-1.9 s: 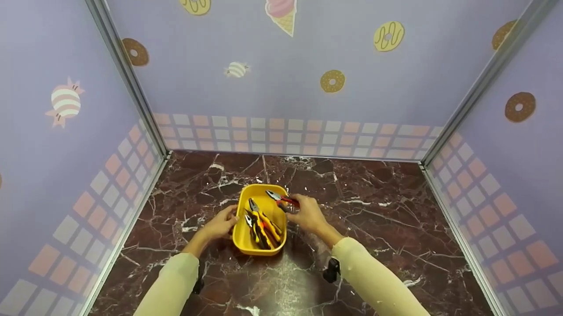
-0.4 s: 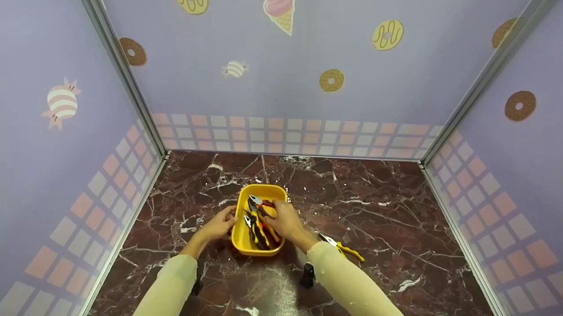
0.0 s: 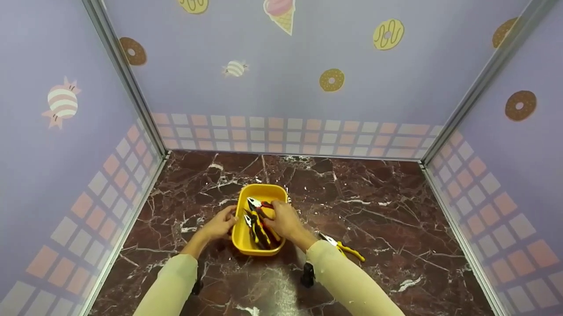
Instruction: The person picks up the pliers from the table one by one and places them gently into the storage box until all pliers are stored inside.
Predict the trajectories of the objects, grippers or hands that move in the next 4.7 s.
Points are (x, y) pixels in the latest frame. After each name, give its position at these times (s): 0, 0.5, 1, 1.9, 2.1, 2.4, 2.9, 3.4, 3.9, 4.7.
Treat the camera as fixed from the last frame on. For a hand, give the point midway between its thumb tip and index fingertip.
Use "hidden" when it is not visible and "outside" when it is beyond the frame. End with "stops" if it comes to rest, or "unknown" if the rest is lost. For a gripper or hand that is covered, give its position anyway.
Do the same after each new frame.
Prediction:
right hand: (264, 210) (266, 211) (266, 206) (276, 206) (277, 206) (280, 208) (288, 212) (295, 214) (295, 215) (311, 218)

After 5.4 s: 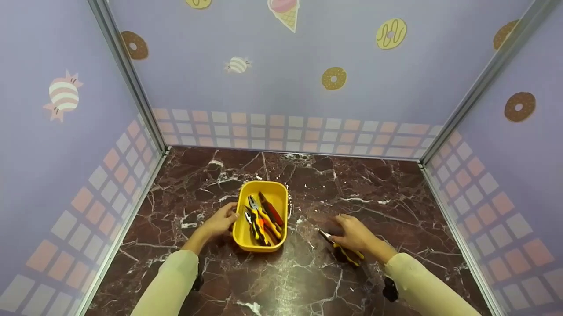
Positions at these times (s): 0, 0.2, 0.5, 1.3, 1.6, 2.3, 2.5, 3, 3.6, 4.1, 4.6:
yellow and black needle-nose pliers: (340, 247) (340, 247) (340, 247) (340, 245) (340, 245) (338, 242) (336, 240) (331, 236) (320, 228) (313, 223) (304, 219)
right hand: (326, 224) (328, 227) (332, 232) (336, 244) (336, 242) (334, 238) (332, 237) (327, 233) (315, 225) (308, 220) (300, 217)

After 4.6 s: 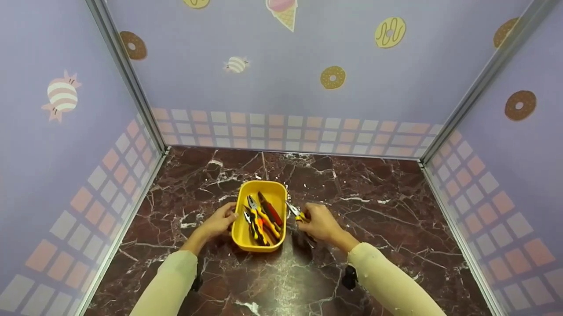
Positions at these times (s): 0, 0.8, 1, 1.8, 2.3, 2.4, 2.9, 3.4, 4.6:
yellow and black needle-nose pliers: (303, 219) (289, 213) (286, 211) (275, 209) (268, 209) (266, 209) (264, 213) (264, 216) (267, 220)
right hand: (298, 217) (285, 211) (282, 209) (271, 205) (264, 206) (262, 207) (261, 211) (265, 211) (278, 222)

